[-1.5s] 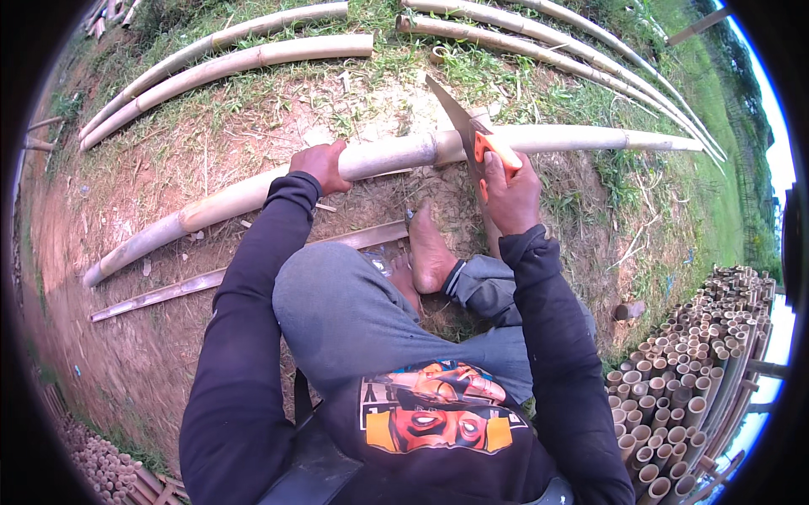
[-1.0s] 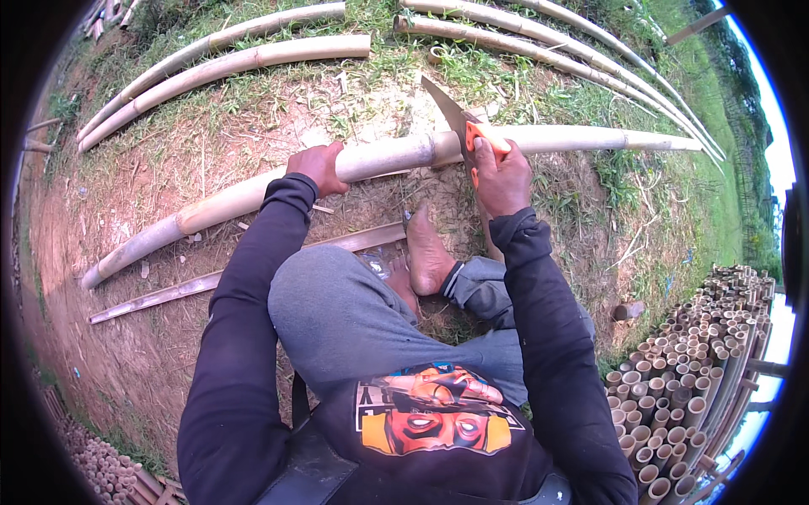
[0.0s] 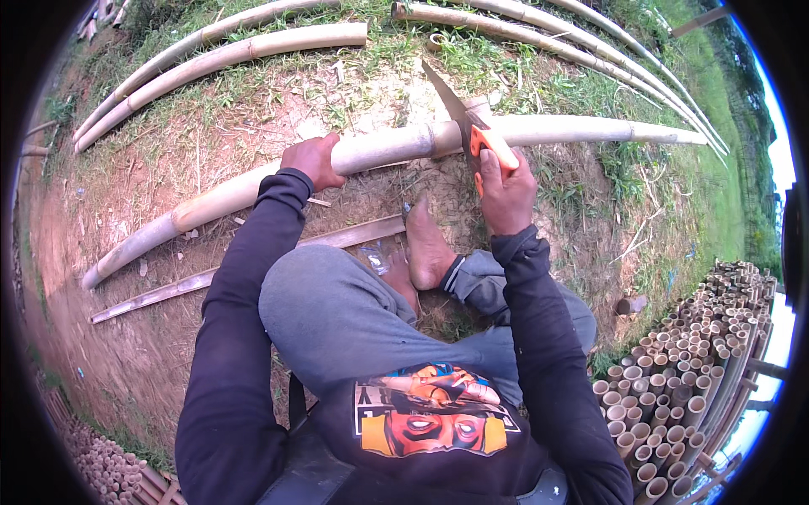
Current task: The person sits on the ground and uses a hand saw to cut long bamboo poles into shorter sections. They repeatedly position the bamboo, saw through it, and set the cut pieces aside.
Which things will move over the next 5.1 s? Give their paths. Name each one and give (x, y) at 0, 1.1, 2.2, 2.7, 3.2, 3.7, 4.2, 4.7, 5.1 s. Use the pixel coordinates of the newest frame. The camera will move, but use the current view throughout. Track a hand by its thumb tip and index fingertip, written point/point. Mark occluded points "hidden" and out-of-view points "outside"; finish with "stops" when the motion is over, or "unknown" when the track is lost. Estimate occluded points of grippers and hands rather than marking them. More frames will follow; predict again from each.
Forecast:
hand saw with orange handle: (466, 120) (461, 115) (466, 127) (466, 124) (463, 119) (463, 120) (473, 150) (477, 167) (498, 243)
right hand: (488, 173)/(497, 167) (481, 155)/(491, 151) (484, 191)/(495, 184) (483, 174)/(494, 167) (481, 161)/(491, 156) (483, 164)/(491, 160) (493, 196)/(499, 192) (496, 212)/(504, 205) (514, 311)/(524, 296)

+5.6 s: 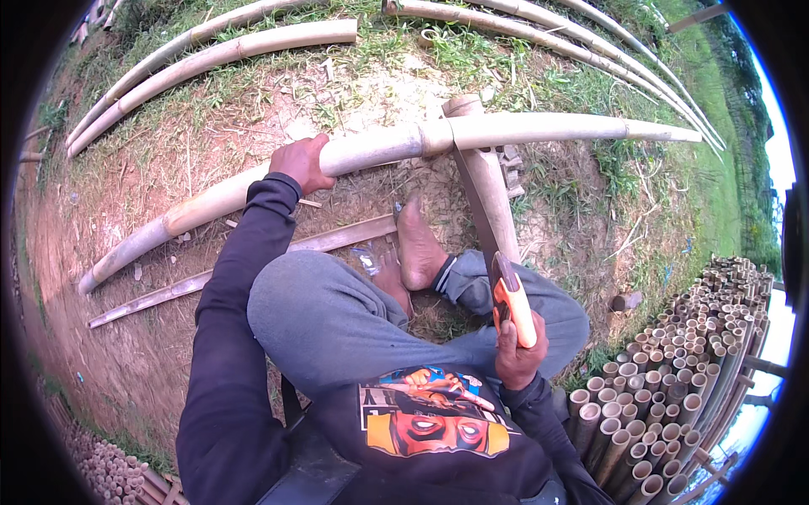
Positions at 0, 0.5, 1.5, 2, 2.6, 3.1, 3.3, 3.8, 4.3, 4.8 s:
hand saw with orange handle: (489, 237) (488, 233) (482, 213) (483, 218) (478, 204) (471, 174) (477, 191) (591, 207) (570, 229) (570, 229)
bamboo section with yellow and grey patches: (231, 194) (232, 195) (233, 189) (232, 190) (231, 190) (230, 182) (231, 184) (251, 215) (224, 232) (223, 234)
pale bamboo section with yellow band: (605, 128) (604, 128) (592, 133) (586, 135) stops
left hand: (328, 182)/(323, 148) (328, 182)/(322, 148) (324, 180)/(318, 143) (325, 180)/(318, 143) (323, 181)/(315, 146) (319, 170)/(313, 134) (321, 178)/(316, 144) (329, 213)/(326, 180) (267, 204)/(232, 203) (229, 214)/(229, 226)
right hand: (502, 306)/(510, 294) (501, 302)/(510, 288) (491, 269)/(502, 258) (491, 277)/(503, 265) (480, 253)/(494, 241) (472, 245)/(485, 235) (479, 231)/(491, 222) (559, 258)/(580, 251) (485, 215)/(495, 195) (437, 189)/(443, 183)

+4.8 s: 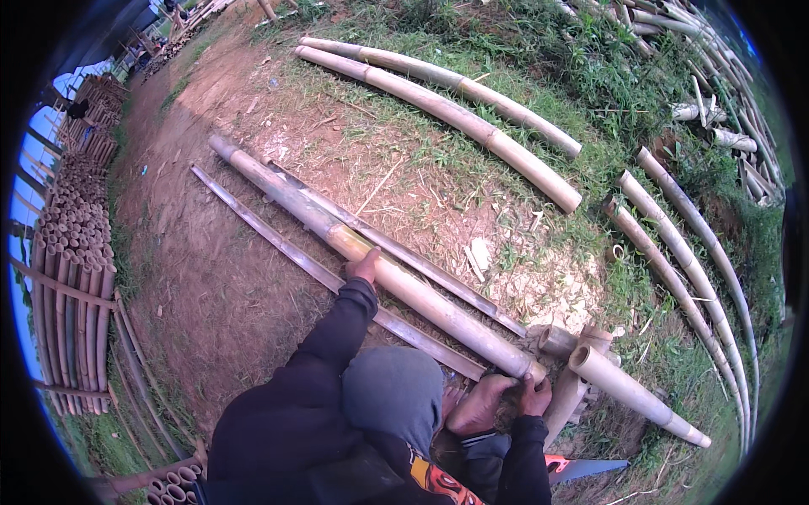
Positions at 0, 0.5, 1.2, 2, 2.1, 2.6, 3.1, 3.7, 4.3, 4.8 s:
bamboo section with yellow and grey patches: (356, 251) (415, 134) (438, 126) stops
pale bamboo section with yellow band: (650, 407) (650, 407) (660, 411) (525, 298) (493, 281) (451, 276) (479, 255) stops
split bamboo slat: (315, 269) (315, 269) (315, 269) (315, 269) (315, 269) (315, 269) (315, 269) (348, 280) (398, 265) (464, 252)
left hand: (377, 246)/(366, 251) (417, 148)/(402, 134) (564, 371)/(589, 341) (256, 177)/(248, 143) (299, 221)/(321, 195) (363, 199)/(377, 206) (415, 284)/(412, 265) (427, 330)/(439, 326) (455, 320)/(456, 297) (525, 324)/(531, 295)
right hand: (527, 373)/(534, 371) (515, 321)/(533, 306) (492, 428)/(504, 421) (594, 362)/(576, 336) (550, 342)/(528, 315) (556, 361)/(543, 357) (542, 373)/(552, 364) (471, 375)/(488, 354) (597, 416)/(615, 392) (640, 407)/(657, 388)

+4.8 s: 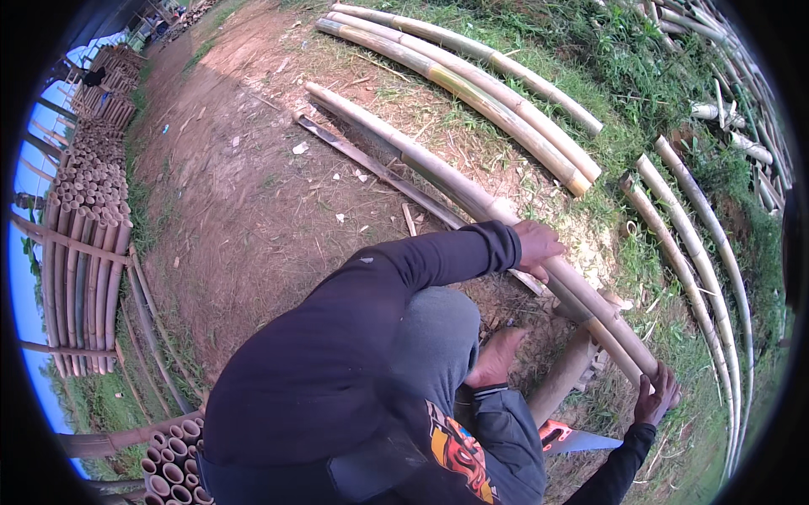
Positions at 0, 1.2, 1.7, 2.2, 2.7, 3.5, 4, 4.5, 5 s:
hand saw with orange handle: (580, 442) (580, 442) (580, 442) (580, 442) (580, 442) (580, 442) (584, 441) (588, 434) (658, 267)
pale bamboo section with yellow band: (498, 217) (498, 217) (485, 228) (482, 192) (495, 79) (466, 58) stops
split bamboo slat: (490, 206) (540, 272) (410, 269) (410, 269) (410, 269) (419, 233) (404, 208) (406, 216) (406, 216)
left hand: (543, 279)/(549, 252) (503, 264)/(525, 246) (476, 236)/(465, 233) (468, 142)/(464, 152) (490, 154)/(481, 140) (418, 241)/(427, 226) (403, 240)/(411, 207) (388, 277)/(391, 253) (396, 283)/(396, 262)
right hand: (644, 380)/(661, 363) (573, 439)/(581, 438) (654, 389)/(652, 389) (648, 359)/(646, 363) (633, 210)/(634, 206) (546, 390)/(563, 383) (559, 413)/(565, 422) (574, 413)/(568, 416) (615, 284)/(628, 295)

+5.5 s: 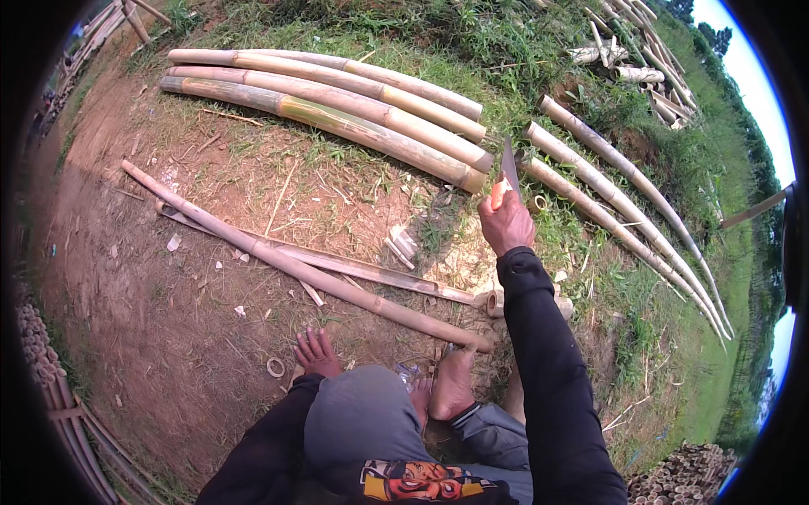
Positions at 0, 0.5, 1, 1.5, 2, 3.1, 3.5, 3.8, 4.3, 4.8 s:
hand saw with orange handle: (509, 170) (608, 373) (579, 408) stops
long tapered bamboo pole: (643, 252) (643, 252) (643, 252) (631, 240) (629, 266) (542, 315) (524, 316) (534, 301) (519, 270) (519, 270)
left hand: (328, 349)/(318, 330) (315, 333)/(311, 318) (485, 215)/(482, 201) (506, 171)/(528, 151) (510, 206)/(519, 186) (293, 322)/(287, 276) (222, 226)/(238, 224) (190, 180)/(198, 188) (355, 324)/(343, 301) (364, 361)/(362, 340)
right hand: (487, 202)/(503, 206) (572, 385)/(585, 389) (570, 331)/(575, 331) (556, 313)/(574, 312) (558, 311)/(573, 312) (499, 322)/(472, 302) (541, 337)/(512, 320) (463, 285)/(444, 280) (461, 416)/(472, 400) (496, 435)/(513, 422)

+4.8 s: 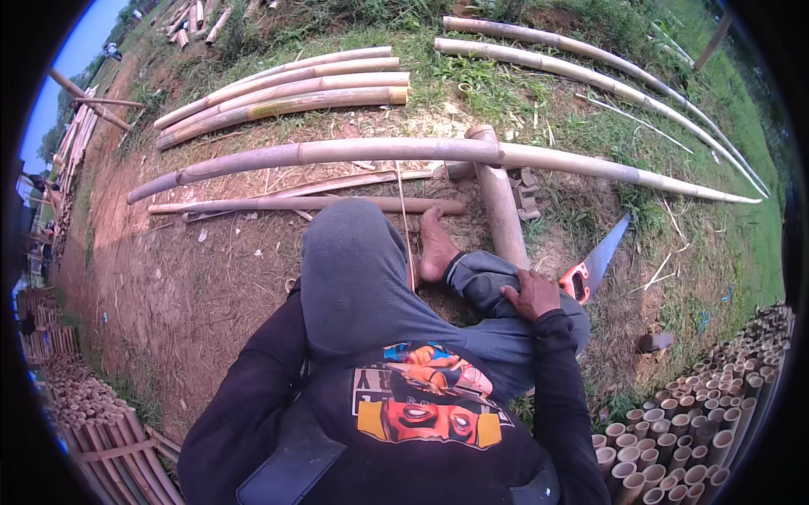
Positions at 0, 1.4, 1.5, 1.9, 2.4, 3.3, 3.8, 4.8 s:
split bamboo slat: (293, 203) (293, 203) (293, 203) (293, 203) (286, 202) (285, 192) (249, 175) (249, 175)
long tapered bamboo pole: (480, 151) (435, 166) (430, 172) (418, 163) (389, 162) (386, 158) (391, 159) (404, 185)
left hand: (359, 254)/(354, 240) (333, 148)/(341, 149) (320, 153)/(330, 154) (206, 166)/(227, 160) (219, 165)/(232, 169) (294, 184)/(298, 191) (278, 153)/(288, 158) (260, 190)/(271, 196)
right hand: (503, 289)/(520, 275) (432, 245)/(430, 230) (440, 255)/(440, 240) (464, 268)/(470, 255) (438, 224)/(439, 204) (445, 216)/(441, 192) (432, 166)/(423, 145) (410, 182)/(400, 159)

